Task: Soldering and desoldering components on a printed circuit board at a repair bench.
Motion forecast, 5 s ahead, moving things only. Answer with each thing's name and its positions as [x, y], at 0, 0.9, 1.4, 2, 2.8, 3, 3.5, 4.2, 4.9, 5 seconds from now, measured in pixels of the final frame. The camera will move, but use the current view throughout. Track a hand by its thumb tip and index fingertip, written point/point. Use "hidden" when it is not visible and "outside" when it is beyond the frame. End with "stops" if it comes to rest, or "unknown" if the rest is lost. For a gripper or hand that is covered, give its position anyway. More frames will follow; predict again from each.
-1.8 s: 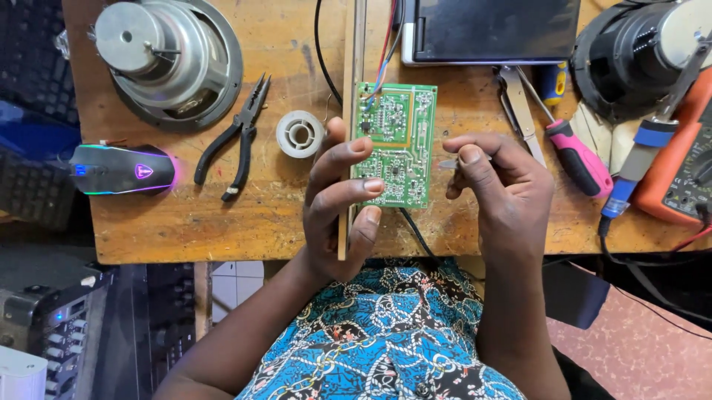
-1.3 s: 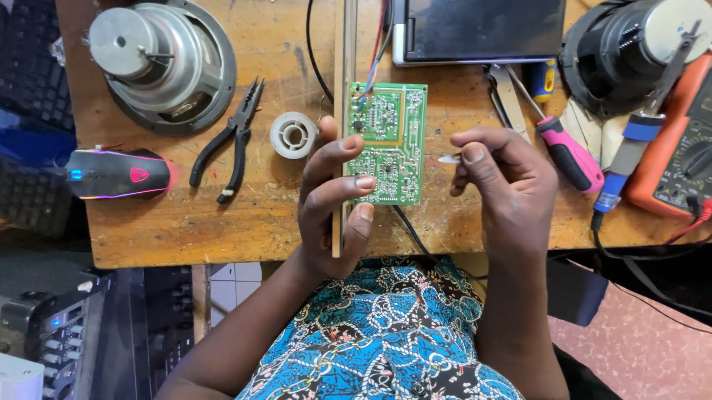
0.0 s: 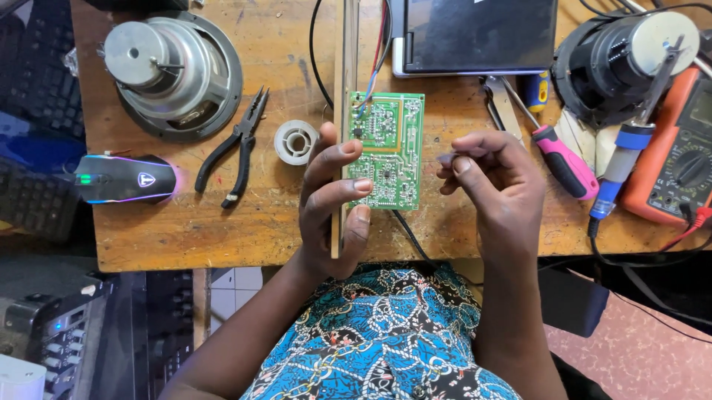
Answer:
green circuit board attached to a wooden panel: [382, 150] [380, 151] [386, 154] [396, 160] [406, 157] [405, 158] [406, 161] [422, 163] stops
small metal blade: [448, 159] [436, 144] stops
black Toshiba mini laptop: [475, 31] [475, 31] [488, 7] [697, 87] outside outside outside outside outside outside
left hand: [364, 210]/[367, 193] [365, 210]/[368, 193] [366, 211]/[367, 195] [363, 215]/[352, 196] [371, 208]/[363, 193] [372, 209]/[364, 193] [369, 210]/[364, 194] [383, 214]/[373, 198] [377, 212]/[369, 196] [377, 212]/[370, 195]
right hand: [457, 159]/[456, 146] [464, 119]/[471, 95] [499, 56]/[480, 56] outside/[683, 131] outside outside outside outside outside outside

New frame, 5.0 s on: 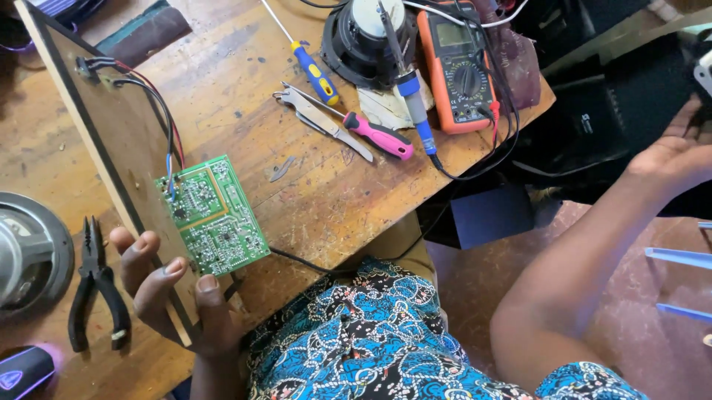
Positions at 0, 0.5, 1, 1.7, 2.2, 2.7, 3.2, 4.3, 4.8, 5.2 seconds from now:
green circuit board attached to a wooden panel: [209, 217] [231, 212] [235, 212] [207, 224] [166, 238] [170, 234] [189, 211] stops
black Toshiba mini laptop: [703, 72] outside outside hidden hidden hidden hidden hidden hidden hidden
left hand: [201, 279]/[177, 272] [217, 268]/[196, 264] [226, 271]/[203, 266] [199, 287]/[174, 280] [176, 291]/[164, 275] [181, 289]/[177, 272] [209, 268]/[189, 250] [227, 265]/[191, 237] [229, 267]/[191, 237] [232, 267]/[188, 239]
right hand: outside outside outside [563, 102]/[526, 131] [272, 187]/[261, 182] [248, 216]/[233, 193] [244, 229]/[232, 174] [231, 211]/[220, 207] stops

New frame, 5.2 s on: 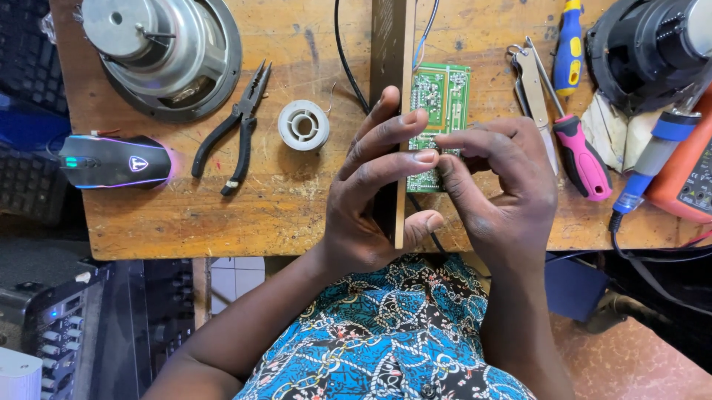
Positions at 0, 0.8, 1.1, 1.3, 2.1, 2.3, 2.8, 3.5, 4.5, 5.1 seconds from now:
green circuit board attached to a wooden panel: [429, 127] [424, 128] [412, 124] [406, 126] [403, 127] [403, 127] [415, 118] stops
left hand: [436, 216]/[427, 164] [427, 217]/[411, 163] [406, 209]/[385, 161] [381, 192]/[368, 163] [367, 189]/[362, 173] [367, 189]/[362, 172] [405, 191]/[395, 163] [424, 194]/[407, 158] [428, 196]/[411, 160] [430, 195]/[412, 162]
right hand: [444, 151]/[444, 139] [465, 159]/[468, 131] [457, 165]/[461, 130] [450, 167]/[455, 134] [445, 167]/[451, 134] [445, 167]/[452, 134] [466, 149]/[463, 118] [472, 140]/[468, 113] stops

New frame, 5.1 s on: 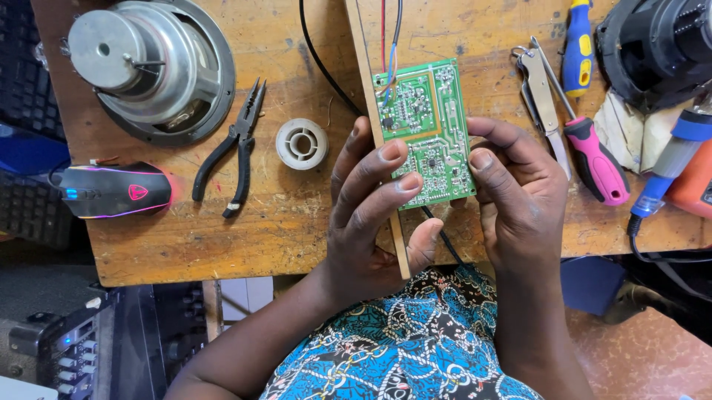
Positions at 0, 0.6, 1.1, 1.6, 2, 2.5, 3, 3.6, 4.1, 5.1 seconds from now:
green circuit board attached to a wooden panel: [418, 134] [411, 138] [399, 149] [407, 148] [406, 147] [408, 147] [406, 149] [401, 146] [405, 144] [407, 142]
left hand: [433, 218]/[412, 189] [416, 222]/[391, 189] [355, 225]/[392, 199] [382, 228]/[404, 184] [384, 222]/[404, 176] [390, 222]/[408, 177] [396, 220]/[405, 173] [405, 224]/[407, 173] [411, 223]/[408, 172] [415, 217]/[410, 169]
right hand: [474, 156]/[470, 123] [468, 163]/[463, 131] [446, 183]/[447, 146] [451, 184]/[454, 150] [448, 183]/[453, 149] [450, 184]/[454, 148] [448, 183]/[453, 148] [449, 179]/[455, 145] stops

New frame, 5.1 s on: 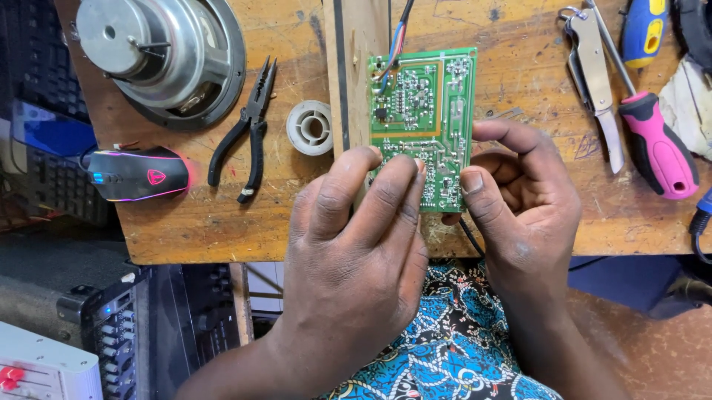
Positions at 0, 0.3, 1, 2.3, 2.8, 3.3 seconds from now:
blue and grey soldering iron: [705, 202] [705, 202] [705, 202] [705, 202] outside outside
left hand: [421, 219]/[418, 164] [424, 220]/[421, 163] [422, 224]/[423, 166] [423, 217]/[427, 167] [423, 226]/[434, 175] [423, 229]/[422, 175]
right hand: [468, 172]/[478, 132] [468, 172]/[477, 134] [468, 174]/[476, 134] [554, 169]/[546, 137] outside outside

